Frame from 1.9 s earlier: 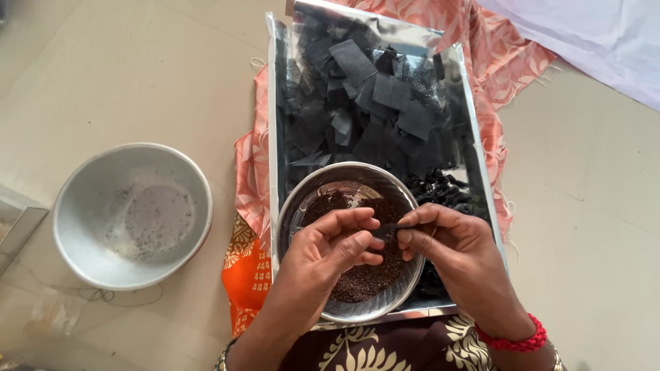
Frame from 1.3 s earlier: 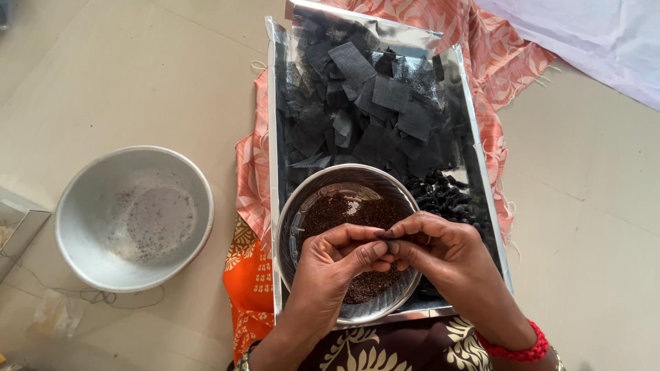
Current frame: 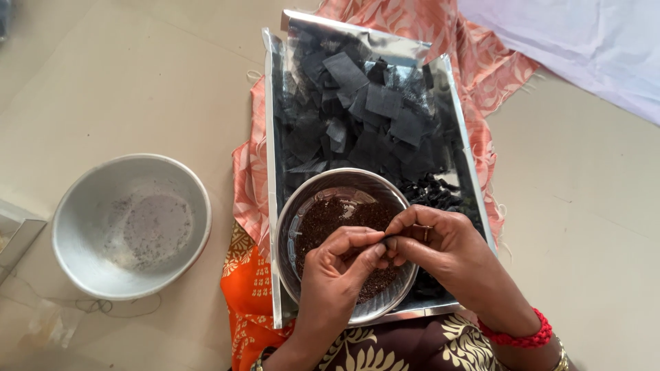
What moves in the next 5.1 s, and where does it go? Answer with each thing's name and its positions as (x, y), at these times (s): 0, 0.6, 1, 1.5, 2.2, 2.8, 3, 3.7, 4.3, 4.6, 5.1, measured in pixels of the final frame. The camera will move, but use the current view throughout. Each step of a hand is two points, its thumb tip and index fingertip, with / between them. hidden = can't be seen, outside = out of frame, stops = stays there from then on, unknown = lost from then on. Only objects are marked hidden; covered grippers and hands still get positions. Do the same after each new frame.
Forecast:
black mesh fabric square: (388, 242) (393, 255) (390, 254) (397, 256) (389, 267) (412, 266) (408, 268) (417, 275) (392, 270) (410, 279) (393, 268)
left hand: (378, 248)/(386, 238) (381, 255)/(384, 248) (379, 250)/(387, 241) (392, 264)/(395, 249) (383, 255)/(389, 253) (407, 276)/(409, 265) (405, 277)/(403, 268) (414, 288)/(417, 277) (390, 268)/(390, 260) (404, 285)/(403, 276) (388, 267)/(382, 251)
right hand: (396, 243)/(386, 241) (396, 256)/(387, 250) (392, 261)/(386, 251) (403, 258)/(400, 251) (397, 294)/(378, 256) (416, 263)/(411, 255) (412, 268)/(404, 258) (423, 271)/(429, 294) (416, 296)/(400, 256) (420, 291)/(422, 288) (410, 290)/(405, 249)

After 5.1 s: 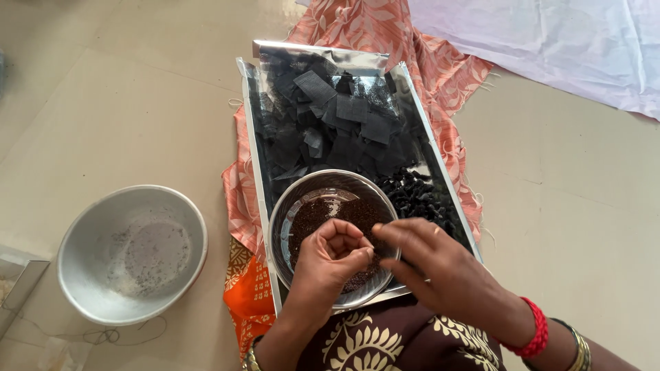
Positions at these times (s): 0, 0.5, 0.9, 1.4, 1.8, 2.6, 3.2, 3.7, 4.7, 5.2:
black mesh fabric square: (374, 253) (385, 266) (390, 260) hidden hidden hidden hidden hidden hidden hidden
black mesh fabric square: hidden hidden hidden hidden hidden (321, 213) (335, 228) (350, 249) (347, 244) (352, 244)
left hand: (370, 252)/(363, 239) (379, 270)/(374, 258) (387, 270)/(386, 263) (339, 236)/(345, 224) (328, 240)/(335, 228) (327, 220)/(330, 203) (321, 224)/(332, 217) (344, 239)/(355, 233) (337, 236)/(349, 228) (343, 238)/(353, 229)
right hand: (387, 265)/(379, 229) (388, 276)/(392, 272) (394, 265)/(403, 286) (427, 222)/(437, 217) (289, 152)/(267, 141) (338, 206)/(334, 206) (367, 265)/(353, 252) (366, 245)/(360, 235) (381, 263)/(378, 261) (367, 237)/(361, 227)

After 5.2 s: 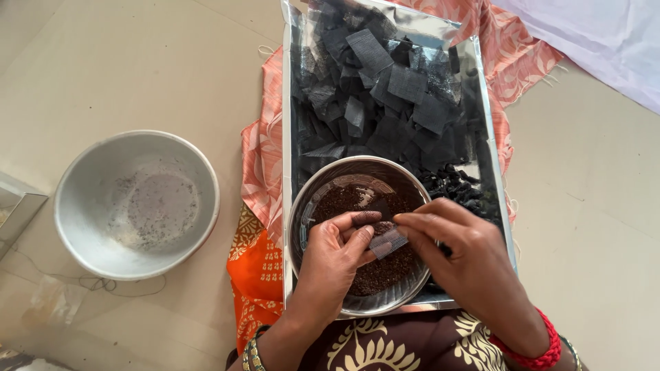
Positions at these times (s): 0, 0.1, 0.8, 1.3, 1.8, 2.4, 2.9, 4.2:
black mesh fabric square: (382, 234) (382, 234) (383, 239) (383, 241) (380, 228) (383, 229) (384, 231) (397, 221)
left hand: (373, 226)/(384, 216) (374, 227)/(385, 217) (378, 230)/(390, 220) (378, 230)/(390, 222) (369, 221)/(379, 211) (372, 218)/(378, 216) (372, 221)/(379, 216) (394, 236)/(393, 215)
right hand: (406, 233)/(399, 220) (412, 227)/(409, 214) (397, 228)/(404, 217) (398, 233)/(400, 219) (397, 234)/(396, 209) (407, 229)/(397, 225) (408, 233)/(397, 227) (420, 224)/(410, 217)

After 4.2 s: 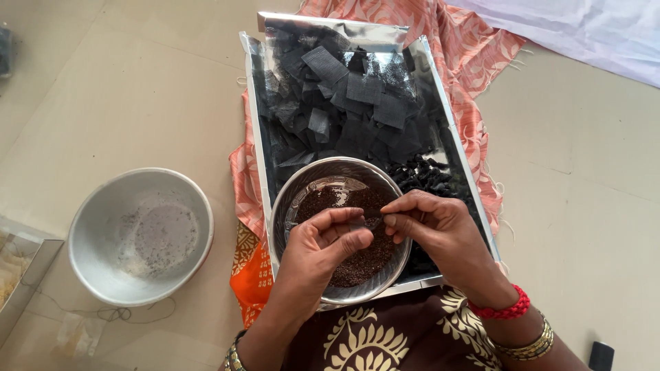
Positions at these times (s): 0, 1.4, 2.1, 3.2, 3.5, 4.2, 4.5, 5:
black mesh fabric square: (369, 221) (375, 230) (380, 230) (378, 231) (384, 237) (385, 236) (376, 234) (382, 243)
left hand: (365, 235)/(366, 215) (372, 236)/(367, 229) (372, 234)/(370, 224) (375, 236)/(381, 226) (369, 233)/(375, 226) (380, 239)/(386, 230) (370, 235)/(373, 228) (377, 243)/(380, 239)
right hand: (391, 221)/(381, 216) (385, 236)/(372, 224) (392, 230)/(384, 226) (385, 235)/(380, 231) (388, 237)/(385, 230) (388, 238)/(387, 229) (384, 240)/(376, 224) (402, 258)/(385, 226)

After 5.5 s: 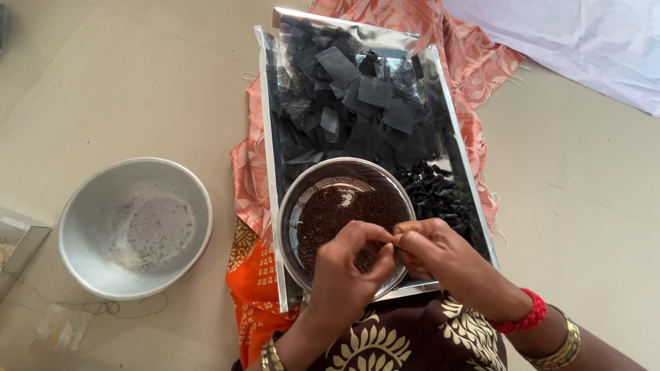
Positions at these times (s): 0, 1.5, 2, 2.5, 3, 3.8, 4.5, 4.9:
black mesh fabric square: (395, 242) (380, 249) (402, 249) hidden hidden hidden hidden hidden
black mesh fabric square: (330, 124) (330, 124) (330, 124) (330, 124) (319, 116) (354, 208) (350, 229) (366, 238)
left hand: (392, 250)/(391, 243) (379, 248)/(373, 235) (399, 260)/(398, 249) (381, 242)/(382, 223) (348, 226)/(354, 219) (347, 216)/(349, 214) (345, 225)/(353, 219) (358, 232)/(374, 227)
right hand: (398, 241)/(408, 262) (406, 271)/(384, 235) (402, 249)/(411, 269) (430, 247)/(443, 242) (312, 121)/(322, 105) (371, 209)/(367, 197) (381, 241)/(375, 233) (377, 236)/(368, 226)

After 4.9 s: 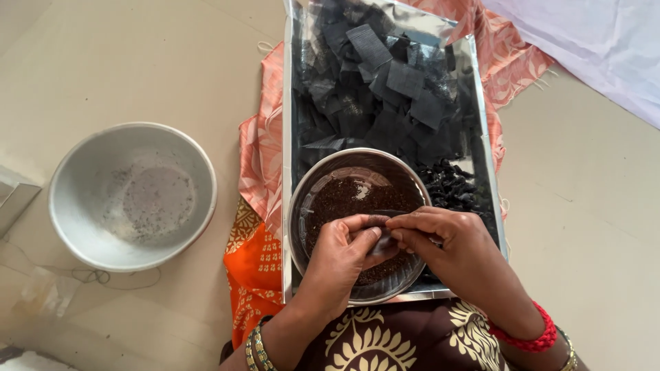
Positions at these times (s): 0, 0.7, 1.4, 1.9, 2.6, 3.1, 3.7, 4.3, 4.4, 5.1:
black mesh fabric square: (384, 234) (381, 235) (382, 228) (379, 232) (383, 229) (381, 230) (385, 228) (390, 228) (399, 227) (397, 236)
left hand: (378, 228)/(394, 225) (375, 228)/(394, 226) (368, 223)/(385, 219) (370, 221)/(386, 218) (376, 227)/(383, 222) (377, 227)/(384, 219) (388, 234)/(390, 224) (389, 232)/(390, 214) (390, 230)/(392, 206) (394, 229)/(400, 222)
right hand: (401, 235)/(392, 223) (400, 238)/(388, 224) (416, 231)/(406, 217) (397, 242)/(391, 224) (401, 237)/(399, 230) (400, 236)/(395, 220) (401, 235)/(399, 220) (404, 232)/(400, 219) (411, 230)/(404, 220) (408, 233)/(401, 227)

